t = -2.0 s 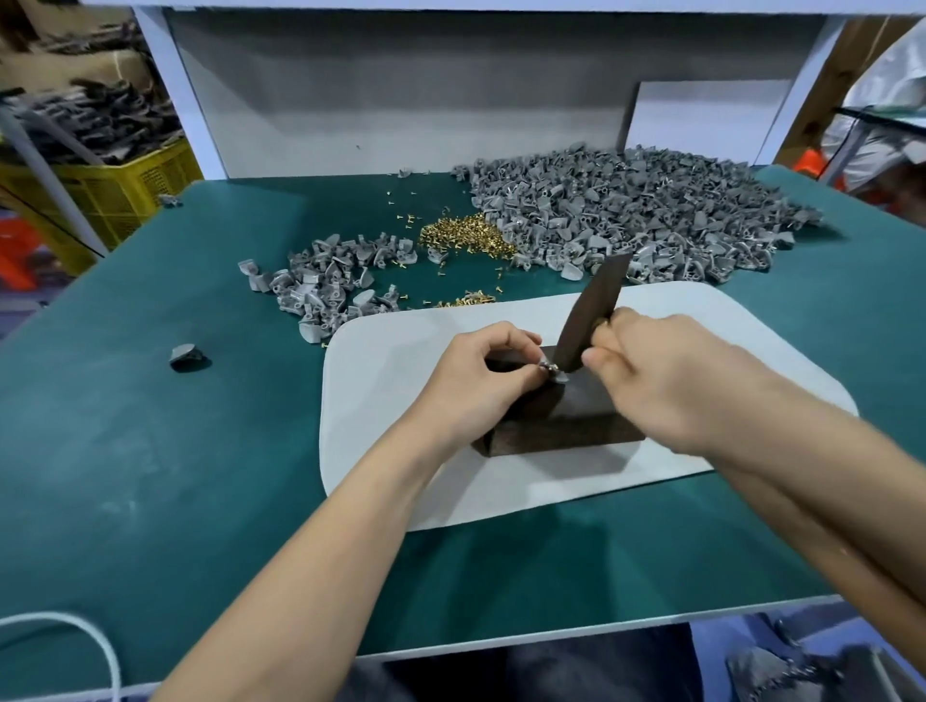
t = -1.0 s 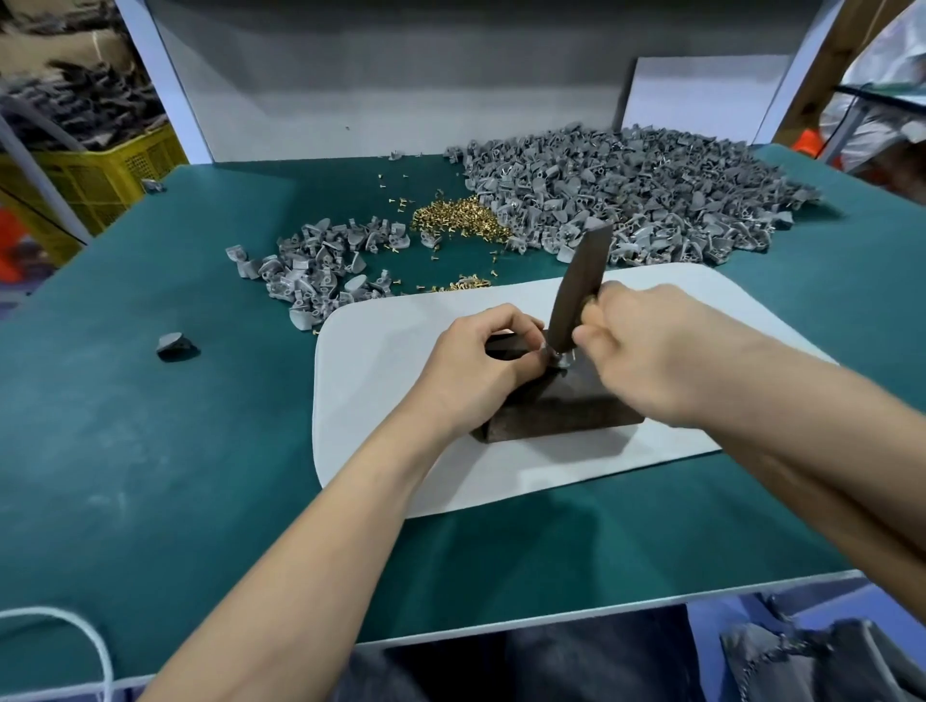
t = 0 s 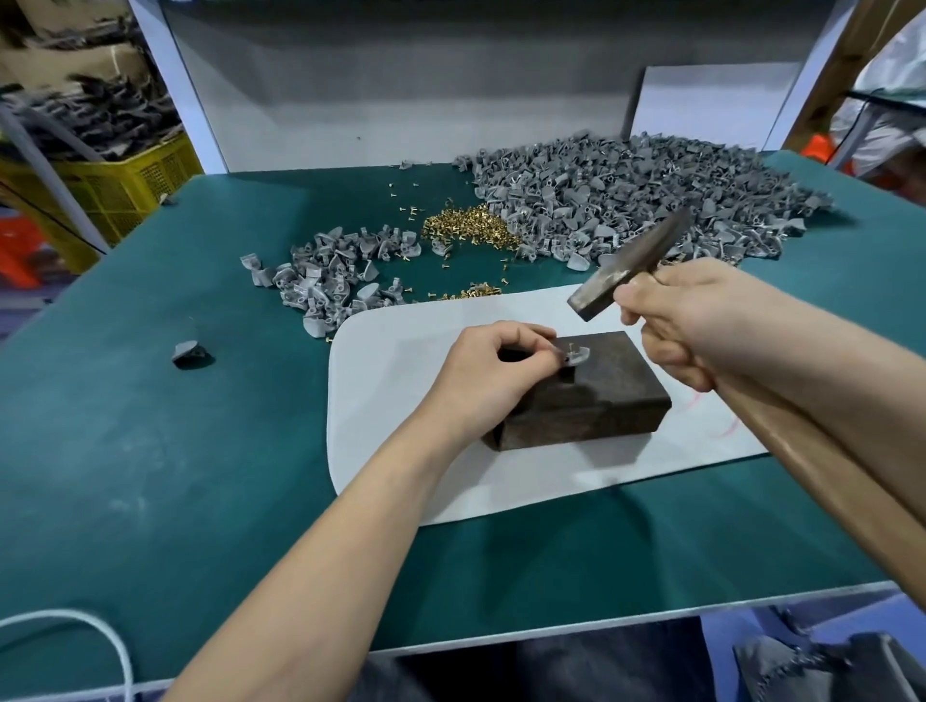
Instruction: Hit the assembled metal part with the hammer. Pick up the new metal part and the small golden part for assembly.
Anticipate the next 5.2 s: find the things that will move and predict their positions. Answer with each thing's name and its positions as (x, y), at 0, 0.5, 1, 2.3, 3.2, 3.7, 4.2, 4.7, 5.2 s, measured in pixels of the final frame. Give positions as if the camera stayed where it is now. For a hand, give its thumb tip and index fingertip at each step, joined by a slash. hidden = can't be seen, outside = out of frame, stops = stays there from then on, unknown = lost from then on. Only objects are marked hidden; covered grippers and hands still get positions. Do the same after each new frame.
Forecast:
hammer with wooden handle: (760, 412) (769, 411) (697, 416) (695, 455) (695, 455) (695, 455) (695, 455) (684, 449) (777, 413)
small gray metal part with rivet: (574, 355) (573, 352) (545, 323) (564, 346) (576, 336) (576, 342) (583, 336) (569, 359) (565, 356)
left hand: (563, 355)/(563, 364) (557, 348)/(557, 357) (532, 311)/(555, 309) (555, 353)/(558, 308) (567, 347)/(569, 292) (552, 351)/(572, 312) (563, 343)/(582, 305) (563, 359)/(563, 354) (549, 358)/(555, 354)
right hand: (613, 286)/(629, 320) (646, 313)/(653, 340) (644, 309)/(661, 335) (581, 342)/(580, 351) (590, 342)/(583, 344) (570, 362)/(594, 345) (575, 364)/(589, 343) (639, 353)/(682, 374) (681, 309)/(677, 282)

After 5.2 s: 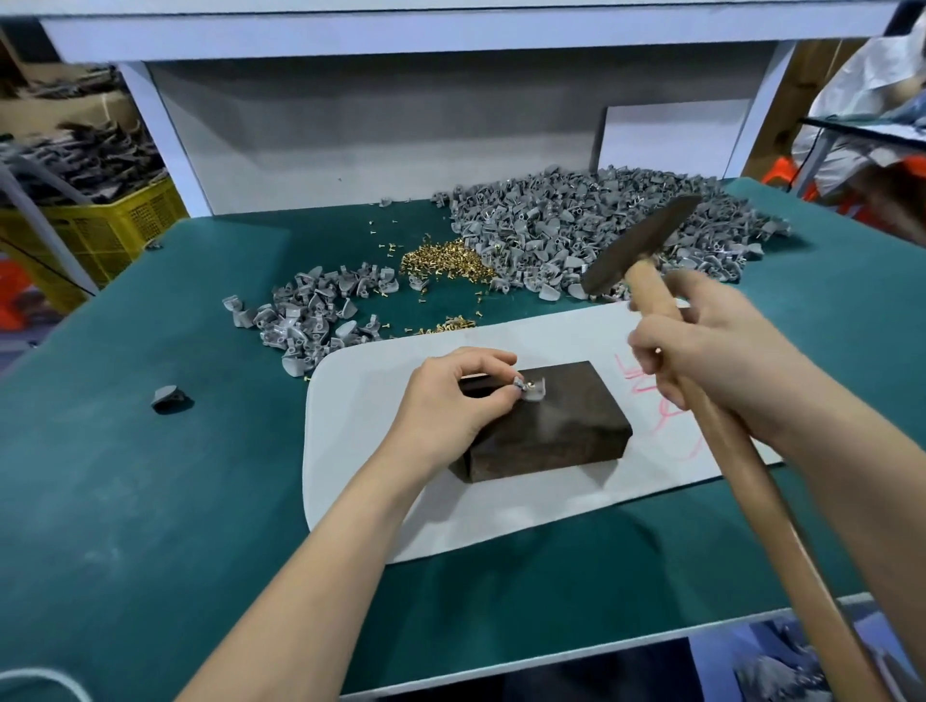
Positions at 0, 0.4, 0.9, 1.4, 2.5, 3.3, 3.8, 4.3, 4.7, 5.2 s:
hammer with wooden handle: (728, 437) (718, 465) (711, 497) (720, 479) (665, 434) (657, 438) (658, 436) (664, 441) stops
small gray metal part with rivet: (531, 388) (531, 386) (530, 386) (529, 384) (540, 250) hidden hidden hidden hidden hidden
small gray metal part: hidden hidden hidden hidden hidden hidden hidden (442, 275) (540, 332) (541, 374)
left hand: (516, 390)/(521, 386) (514, 391)/(514, 388) (514, 389)/(511, 386) (513, 389)/(512, 387) (533, 247)/(534, 257) (468, 287)/(477, 291) (349, 309)/(347, 313) (433, 288)/(439, 284) (528, 340)/(530, 332) (515, 327)/(521, 311)
right hand: (634, 341)/(629, 316) (557, 320)/(587, 357) (535, 341)/(564, 361) (552, 321)/(575, 351) (588, 326)/(606, 355) (583, 321)/(601, 343) (588, 321)/(609, 339) (609, 273)/(605, 294) (544, 330)/(536, 315) (544, 371)/(534, 342)

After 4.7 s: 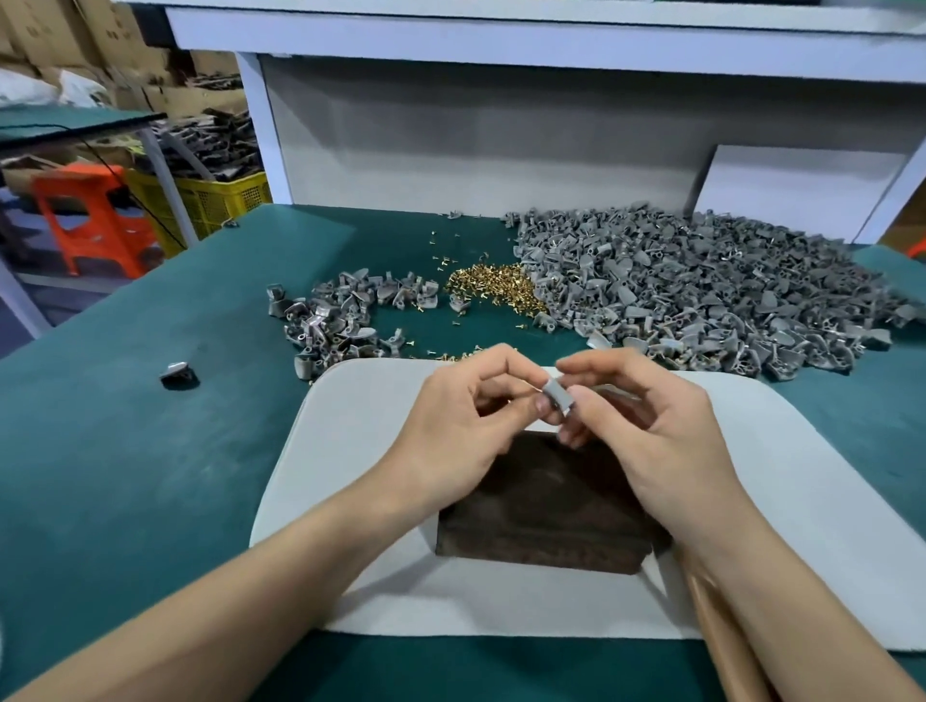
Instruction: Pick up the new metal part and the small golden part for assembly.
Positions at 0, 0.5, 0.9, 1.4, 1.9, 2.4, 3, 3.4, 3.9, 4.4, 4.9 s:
small gray metal part: (557, 395) (550, 446) (544, 447) (544, 447) (547, 440) (555, 409) (557, 393) (550, 387) (555, 389) (555, 394) (558, 401)
tiny golden rivet: hidden (535, 374) (550, 394) (549, 424) hidden hidden hidden (559, 396) (567, 404) stops
left hand: (545, 400)/(547, 392) (531, 382)/(539, 365) (541, 393)/(539, 372) (544, 391)/(566, 373) (530, 430)/(559, 412) (548, 400)/(545, 392) (554, 401)/(553, 380) (558, 405)/(563, 368) (560, 412)/(566, 362) (566, 427)/(561, 386) (564, 434)/(568, 391)
right hand: (565, 392)/(558, 373) (558, 440)/(549, 405) (566, 405)/(556, 385) (557, 419)/(562, 410) (553, 435)/(550, 429) (566, 415)/(568, 409) (568, 409)/(566, 402) (565, 405)/(563, 399) (576, 396)/(570, 396) (570, 399)/(573, 408) (568, 405)/(575, 414)

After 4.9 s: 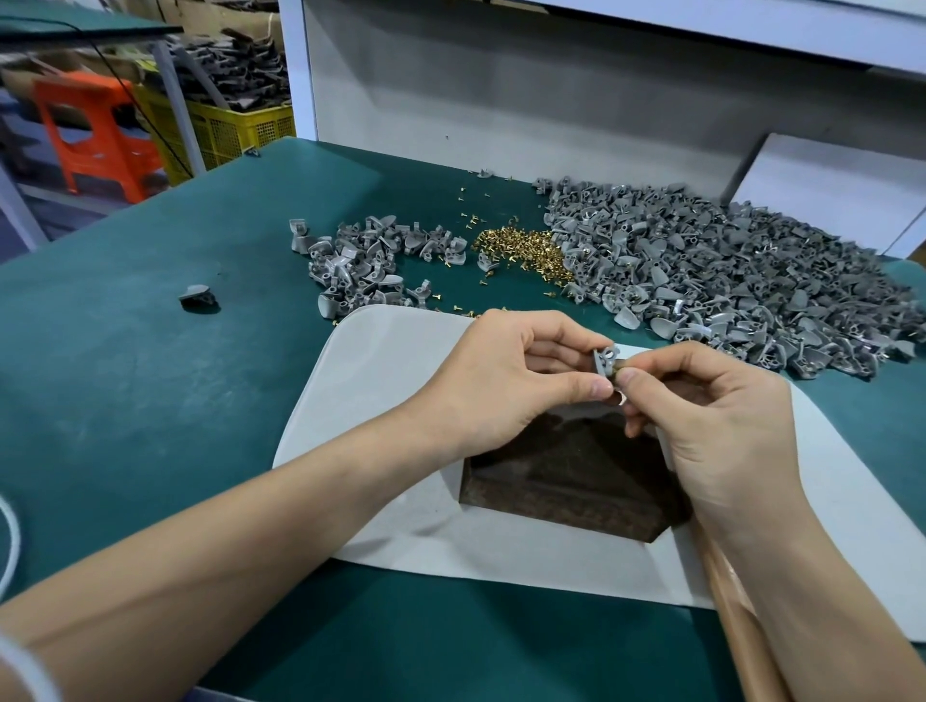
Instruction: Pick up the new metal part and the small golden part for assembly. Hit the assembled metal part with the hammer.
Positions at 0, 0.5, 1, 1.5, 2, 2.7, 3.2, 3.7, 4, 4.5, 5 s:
hammer with wooden handle: (709, 550) (709, 550) (709, 550) (709, 550) (712, 531) (808, 629) (791, 633) (770, 658) (770, 662) (791, 652) (822, 564)
small gray metal part: (608, 362) (607, 363) (604, 368) (605, 365) (605, 372) (573, 418) (570, 420) (562, 423) (567, 423) (563, 417) (570, 416)
tiny golden rivet: (618, 366) (617, 366) (614, 370) (618, 366) (614, 367) (569, 414) stops
left hand: (603, 397)/(613, 355) (601, 398)/(615, 353) (600, 399)/(615, 357) (605, 402)/(616, 361) (593, 377)/(605, 359) (553, 418)/(552, 410) (554, 418)/(549, 408) (551, 415)/(542, 416) (554, 415)/(545, 418) (554, 417)/(548, 420) (562, 413)/(554, 420)
right hand: (610, 369)/(621, 377) (610, 367)/(618, 375) (606, 369)/(614, 381) (612, 376)/(615, 384) (641, 408)/(680, 430) (638, 388)/(680, 429) (620, 377)/(660, 416) (611, 376)/(647, 423) (627, 368)/(646, 420) (639, 376)/(663, 433) (673, 310)/(683, 357)

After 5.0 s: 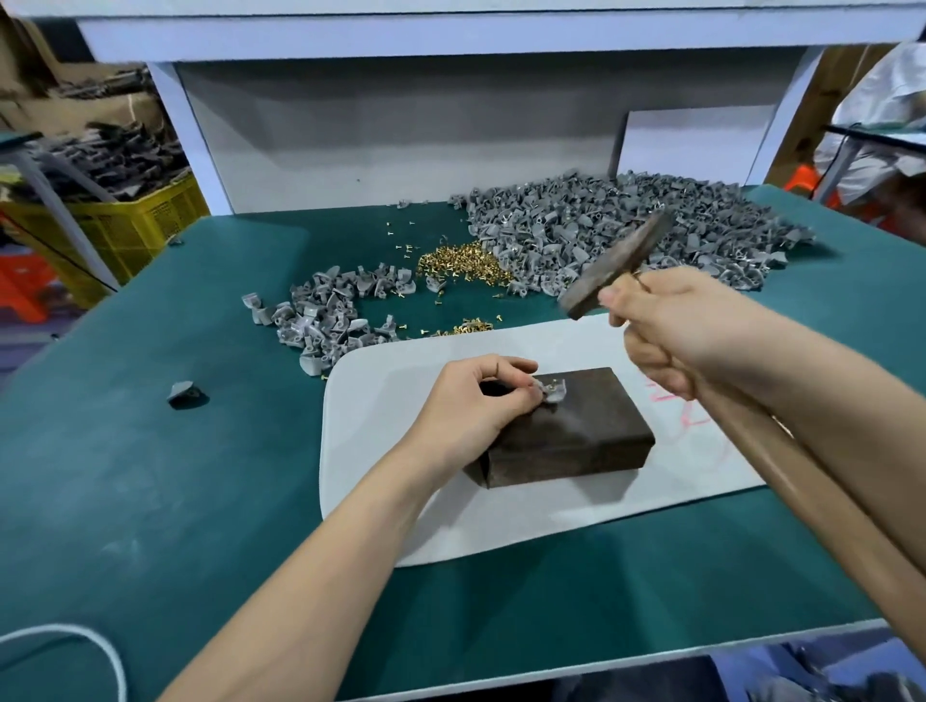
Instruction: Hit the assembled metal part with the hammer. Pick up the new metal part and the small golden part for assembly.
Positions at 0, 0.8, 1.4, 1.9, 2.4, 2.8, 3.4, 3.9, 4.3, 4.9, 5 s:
hammer with wooden handle: (752, 431) (729, 478) (735, 463) (763, 433) (705, 424) stops
small gray metal part: (551, 389) (550, 386) (547, 385) (559, 385) (562, 391) (547, 377) (525, 357) (507, 340) (509, 328) (512, 345) (511, 348)
left hand: (544, 390)/(541, 397) (537, 396)/(529, 390) (537, 395)/(528, 392) (537, 385)/(553, 344) (563, 395)/(559, 354) (568, 406)/(552, 388) (549, 405)/(543, 396) (494, 333)/(510, 319) (514, 344)/(511, 310) (516, 363)/(518, 340) (516, 366)/(518, 343)
right hand: (601, 285)/(620, 318) (566, 336)/(603, 367) (571, 326)/(603, 360) (643, 317)/(656, 344) (546, 369)/(570, 378) (553, 385)/(555, 396) (554, 376)/(549, 380) (512, 331)/(501, 328) (514, 332)/(512, 328) (511, 355)/(515, 352) (511, 356)/(516, 354)

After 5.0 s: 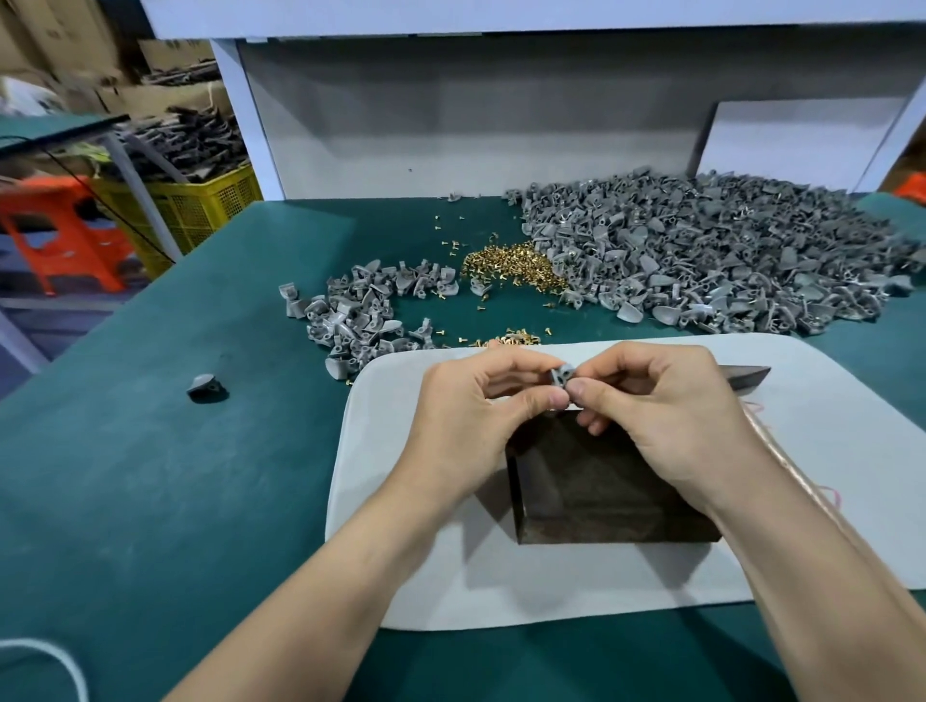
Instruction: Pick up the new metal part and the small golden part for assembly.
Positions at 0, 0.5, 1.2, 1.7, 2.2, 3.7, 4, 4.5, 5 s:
left hand: (566, 398)/(571, 373) (570, 384)/(573, 355) (563, 392)/(561, 387) (579, 383)/(583, 348) (555, 399)/(567, 353) (563, 391)/(596, 368) (566, 383)/(594, 361) (571, 382)/(564, 356) (564, 384)/(565, 341)
right hand: (560, 384)/(567, 385) (572, 371)/(580, 373) (577, 377)/(582, 381) (580, 368)/(581, 362) (565, 405)/(555, 382) (577, 389)/(580, 412) (577, 384)/(578, 410) (567, 385)/(581, 390) (579, 392)/(563, 351)

